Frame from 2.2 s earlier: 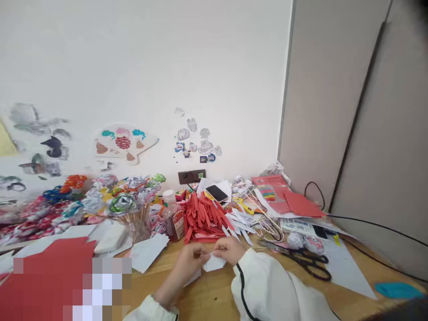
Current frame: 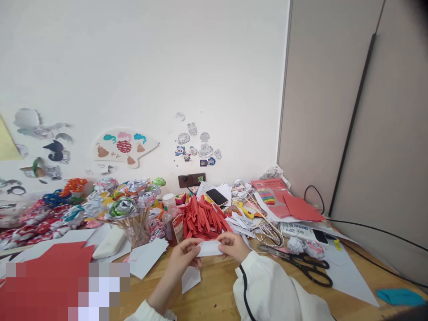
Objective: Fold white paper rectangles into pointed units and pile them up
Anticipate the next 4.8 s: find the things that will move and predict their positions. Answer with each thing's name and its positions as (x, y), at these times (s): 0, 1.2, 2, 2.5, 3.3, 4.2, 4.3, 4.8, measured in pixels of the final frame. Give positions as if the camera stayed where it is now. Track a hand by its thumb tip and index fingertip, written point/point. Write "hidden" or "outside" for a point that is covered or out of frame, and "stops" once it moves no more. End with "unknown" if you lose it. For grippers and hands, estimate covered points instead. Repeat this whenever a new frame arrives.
left hand: (204, 246)/(203, 243) (205, 246)/(201, 254) (204, 249)/(203, 255) (203, 245)/(201, 252) (206, 247)/(205, 248) (206, 246)/(206, 249) (206, 247)/(206, 250) (206, 246)/(204, 254)
right hand: (217, 246)/(216, 242) (223, 231)/(217, 225) (220, 209)/(221, 202) (219, 239)/(216, 237) (216, 246)/(217, 244) (216, 244)/(218, 245) stops

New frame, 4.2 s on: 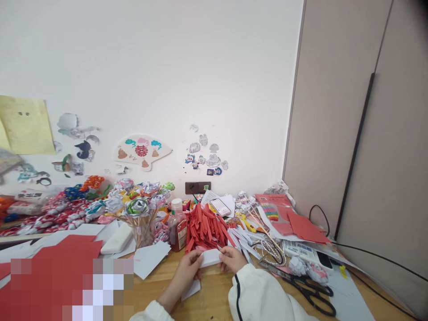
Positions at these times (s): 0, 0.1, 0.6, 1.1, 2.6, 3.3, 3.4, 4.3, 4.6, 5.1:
white paper rectangle: (211, 258) (210, 257) (211, 259) (211, 262) (211, 258) (211, 261) (212, 262) (211, 266) stops
left hand: (206, 254)/(206, 259) (207, 255)/(206, 259) (207, 255)/(204, 263) (206, 255)/(203, 265) (205, 255)/(207, 252) (208, 257)/(206, 261) (209, 258)/(207, 261) (210, 261)/(205, 265) (211, 265)/(208, 271) (211, 265)/(207, 266)
right hand: (217, 254)/(219, 256) (217, 254)/(219, 257) (216, 255)/(220, 259) (216, 256)/(220, 261) (219, 254)/(214, 251) (216, 257)/(213, 255) (215, 258)/(214, 259) (213, 263)/(213, 263) (213, 265)/(212, 267) (215, 260)/(214, 265)

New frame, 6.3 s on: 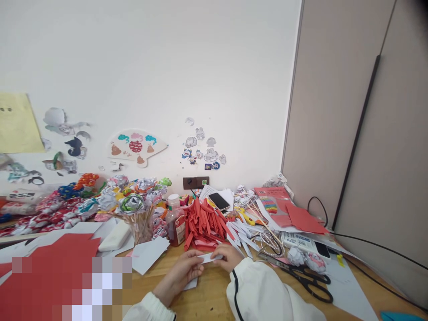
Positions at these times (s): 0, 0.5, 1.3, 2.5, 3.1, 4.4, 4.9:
white paper rectangle: (208, 258) (210, 254) (211, 255) (211, 248) (210, 248) hidden hidden
white paper rectangle: (191, 284) (191, 284) (191, 284) (191, 284) (191, 284) (192, 271) (195, 261)
left hand: (205, 257)/(202, 256) (210, 255)/(208, 259) (207, 256)/(207, 260) (206, 250)/(203, 251) (204, 249)/(203, 241) (198, 262)/(194, 257) (201, 248)/(197, 247)
right hand: (214, 263)/(210, 259) (216, 254)/(214, 255) (217, 255)/(216, 252) (219, 247)/(218, 247) (218, 247)/(217, 247) (250, 223)/(248, 217) (220, 246)/(218, 238)

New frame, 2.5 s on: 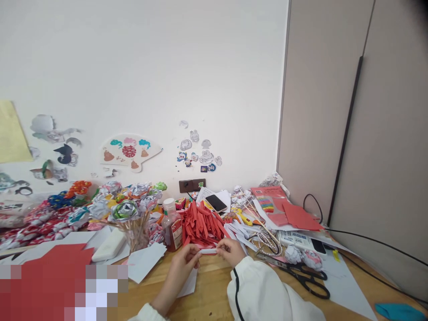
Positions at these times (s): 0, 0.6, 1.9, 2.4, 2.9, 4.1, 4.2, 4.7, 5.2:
white paper rectangle: (189, 283) (189, 283) (190, 277) (192, 266) (202, 256) (209, 267) stops
left hand: (203, 253)/(201, 255) (202, 253)/(201, 244) (197, 266)/(192, 262) (199, 252)/(195, 251) (200, 249)/(195, 252) (213, 263)/(212, 268) (212, 261)/(210, 268) (211, 261)/(212, 270) (215, 266)/(211, 270)
right hand: (217, 250)/(216, 250) (217, 250)/(215, 250) (247, 224)/(245, 218) (218, 248)/(216, 240) (213, 253)/(211, 249) (212, 248)/(214, 254) (211, 249)/(213, 254) (213, 248)/(216, 254) (212, 249)/(217, 255)

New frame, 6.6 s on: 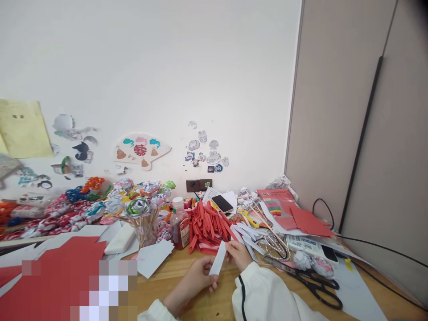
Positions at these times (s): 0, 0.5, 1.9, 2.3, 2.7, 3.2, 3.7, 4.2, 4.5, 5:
white paper rectangle: (218, 260) (218, 259) (214, 274) (208, 269) (209, 265) (209, 270) (209, 279) stops
left hand: (221, 278)/(219, 270) (221, 278)/(221, 268) (216, 258)/(217, 256) (213, 254)/(213, 255) (213, 255)/(214, 258) (215, 258)/(215, 262) (218, 261)/(216, 266) (215, 261)/(215, 262) stops

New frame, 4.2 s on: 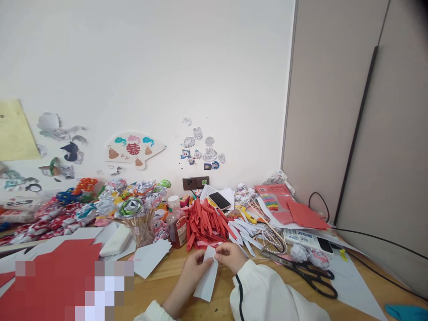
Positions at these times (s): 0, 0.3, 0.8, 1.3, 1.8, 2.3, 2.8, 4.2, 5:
white paper rectangle: (207, 276) (208, 276) (206, 275) (214, 276) (214, 280) (214, 280) (213, 281) (216, 284) (214, 254)
left hand: (213, 258)/(213, 259) (212, 258)/(212, 260) (212, 257)/(211, 261) (207, 248)/(216, 256) (212, 255)/(214, 263) (207, 251)/(214, 257) (213, 256)/(213, 265) (215, 261)/(211, 266) (211, 254)/(204, 256)
right hand: (213, 257)/(214, 255) (213, 257)/(214, 255) (212, 257)/(213, 256) (215, 253)/(213, 254) (214, 255)/(211, 256) (214, 255)/(212, 255) (214, 256)/(211, 257) (216, 260)/(211, 256) (221, 244)/(220, 241)

